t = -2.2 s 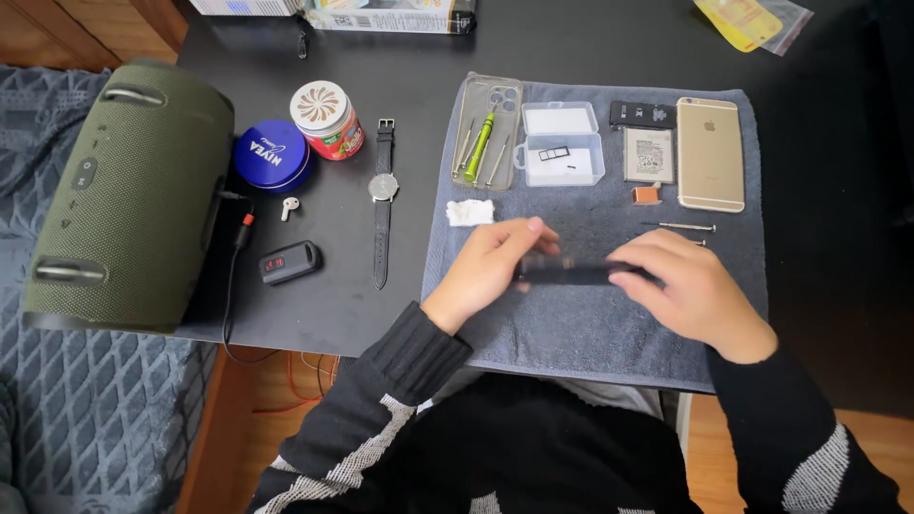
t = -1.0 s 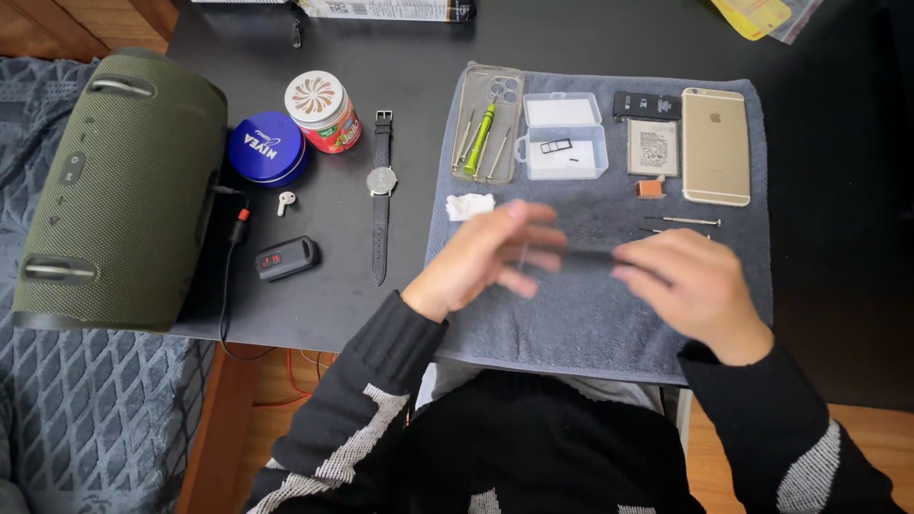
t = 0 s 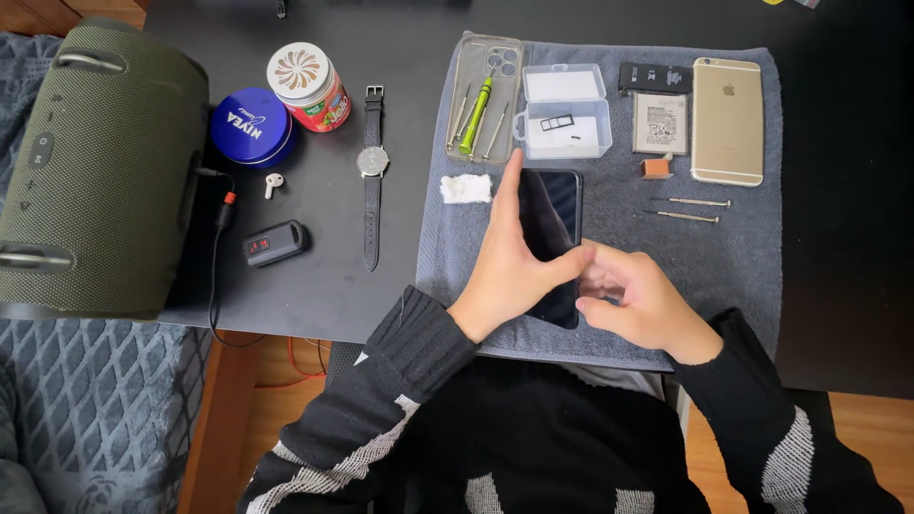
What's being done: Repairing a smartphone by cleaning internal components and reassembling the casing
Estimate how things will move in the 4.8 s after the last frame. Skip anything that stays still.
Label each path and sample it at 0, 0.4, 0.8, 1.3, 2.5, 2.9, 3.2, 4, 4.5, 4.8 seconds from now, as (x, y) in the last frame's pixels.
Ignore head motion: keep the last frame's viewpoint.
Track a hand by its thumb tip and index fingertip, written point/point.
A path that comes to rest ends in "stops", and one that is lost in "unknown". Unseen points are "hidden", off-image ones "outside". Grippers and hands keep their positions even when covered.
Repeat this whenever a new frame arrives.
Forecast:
dark blue smartphone: (551, 240) (558, 248) (556, 251) (571, 260) (585, 285) (583, 291) (576, 286) (577, 305) (578, 296) (574, 290)
left hand: (591, 252)/(510, 143) (596, 257)/(521, 152) (596, 258)/(524, 152) (597, 263)/(553, 169) (605, 319)/(613, 212) (590, 280)/(600, 201) (593, 267)/(589, 184) (576, 345)/(624, 246) (604, 339)/(615, 243) (608, 331)/(609, 244)
right hand: (586, 303)/(569, 272) (588, 309)/(566, 261) (587, 309)/(579, 218) (597, 289)/(585, 220) (635, 281)/(636, 210) (623, 291)/(641, 206) (591, 319)/(634, 222) (629, 295)/(625, 192) (628, 282)/(616, 189) (631, 275)/(619, 186)

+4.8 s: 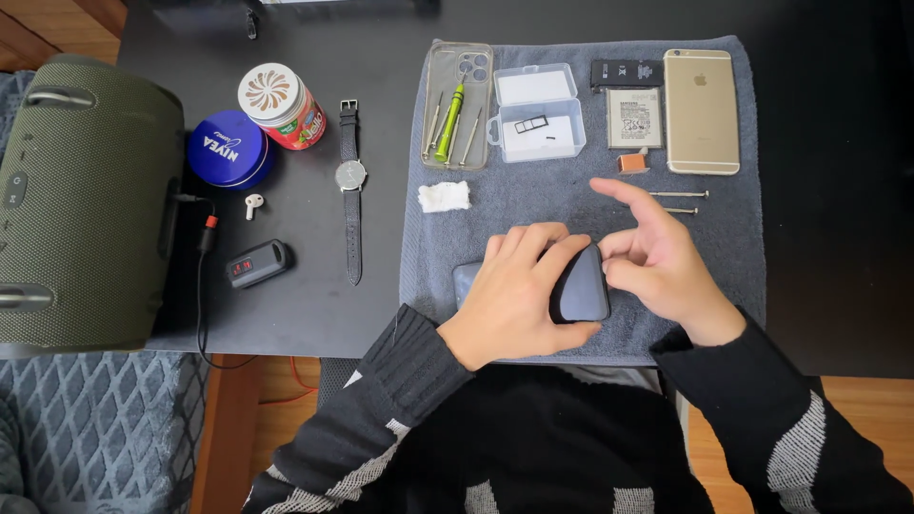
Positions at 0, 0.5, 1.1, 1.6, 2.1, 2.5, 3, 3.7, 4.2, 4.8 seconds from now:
dark blue smartphone: (557, 290) (561, 273) (559, 300) (545, 271) (546, 268) (553, 280) (554, 280) (548, 280) (547, 274) (554, 280)
dark blue phone back cover: hidden (559, 272) (557, 301) (545, 269) (545, 266) (550, 279) (550, 280) (545, 279) (543, 273) (476, 272)
left hand: (592, 329)/(587, 242) (585, 326)/(553, 198) (536, 349)/(552, 261) (544, 345)/(579, 326) (552, 338)/(624, 302) (583, 342)/(619, 274) (595, 344)/(613, 283) (601, 341)/(635, 285) (574, 336)/(623, 285) (533, 311)/(521, 214)
right hand: (613, 271)/(595, 183) (537, 358)/(527, 237) (602, 307)/(541, 251) (581, 256)/(576, 249) (629, 302)/(622, 297) (630, 297)/(632, 293) (629, 292)/(642, 298) (633, 291)/(656, 294) (624, 298)/(636, 297) (606, 315)/(602, 259)

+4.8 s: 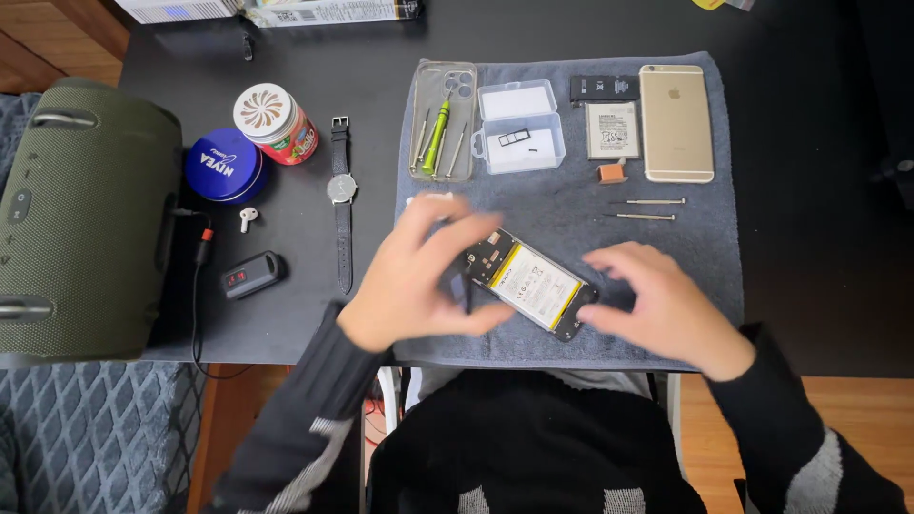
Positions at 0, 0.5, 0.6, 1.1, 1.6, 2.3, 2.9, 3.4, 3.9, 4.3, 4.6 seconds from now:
dark blue smartphone: (531, 284) (566, 270) (572, 268) (552, 278) (541, 280) (541, 280) (541, 275) (541, 281) (536, 278) (525, 276) (519, 275)
dark blue phone back cover: (460, 278) (439, 301) (440, 291) (452, 281) (461, 271) (462, 290) stops
white battery with yellow edges: (534, 286) (569, 273) (577, 272) (552, 285) (542, 287) (539, 285) (540, 281) (537, 266) (570, 142) (507, 103) (505, 103)
left hand: (513, 315)/(499, 222) (446, 357)/(453, 347) (445, 353)/(462, 336) (453, 363)/(471, 308) (450, 346)/(481, 286) (502, 248)/(530, 220) (492, 255)/(522, 232) (516, 272)/(534, 241) (514, 268)/(530, 213) (512, 267)/(529, 217) (508, 262)/(527, 218)
right hand: (590, 321)/(585, 266) (568, 328)/(596, 242) (569, 321)/(606, 239) (566, 354)/(572, 286) (564, 348)/(555, 290) (536, 325)/(555, 321) (535, 322)/(546, 322) (546, 286)/(562, 292) (598, 151)/(600, 160) (526, 96)/(520, 99) (519, 114)/(520, 104)

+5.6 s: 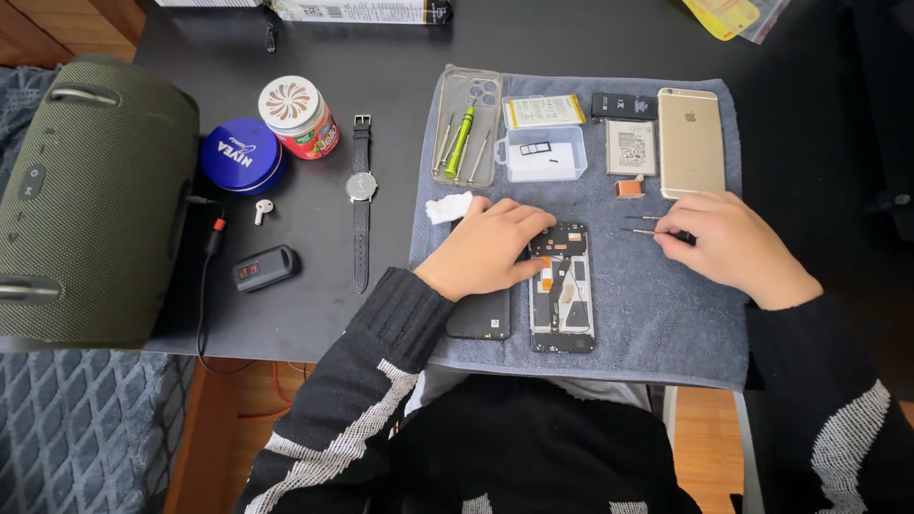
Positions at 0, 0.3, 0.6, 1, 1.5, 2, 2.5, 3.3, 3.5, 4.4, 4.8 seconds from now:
small silver screwdriver: (657, 217) (657, 218) (659, 215) (627, 190) (598, 209) stops
right hand: (658, 241)/(662, 241) (662, 240)/(662, 232) (665, 223)/(665, 222) (620, 198)/(613, 196) (609, 199)/(604, 213) (608, 201)/(602, 213) (596, 188)/(591, 192) (588, 194)/(589, 198) (589, 191)/(596, 202) (594, 196)/(588, 197) (599, 205)/(578, 200)

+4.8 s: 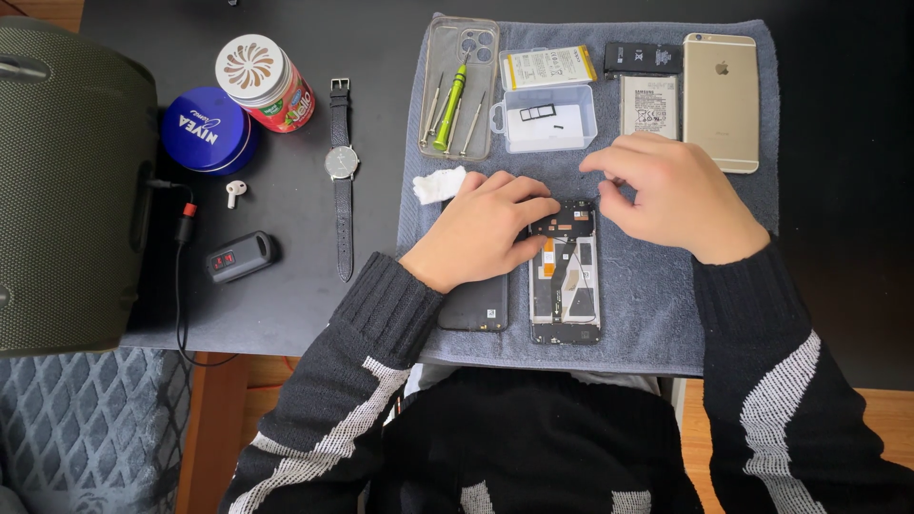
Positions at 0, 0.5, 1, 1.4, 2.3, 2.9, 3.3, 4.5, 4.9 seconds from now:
small silver screwdriver: (601, 190) (599, 192) (602, 189) (599, 192) (605, 190) (606, 188) (607, 186) (619, 180) (620, 181)

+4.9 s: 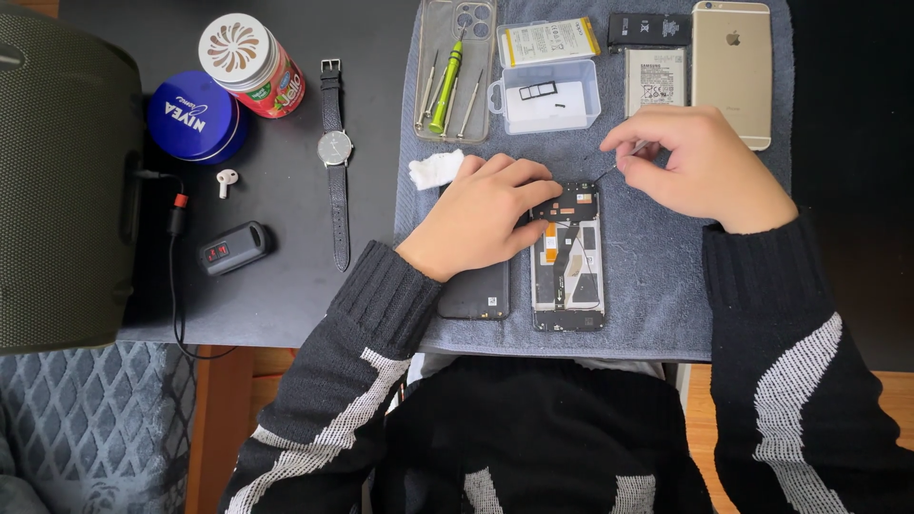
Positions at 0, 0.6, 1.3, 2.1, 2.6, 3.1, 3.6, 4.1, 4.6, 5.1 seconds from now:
small silver screwdriver: (624, 160) (637, 147) (653, 172) (630, 178) (625, 180) (623, 181) (624, 182) (625, 183) (622, 182) (642, 172)
right hand: (625, 160)/(606, 153) (632, 152)/(614, 144) (676, 182)/(673, 174) (631, 184)/(620, 183) (628, 186)/(615, 181) (624, 186)/(617, 188) (626, 186)/(615, 186) (629, 186)/(618, 185) (623, 185)/(614, 187) (652, 194)/(646, 200)

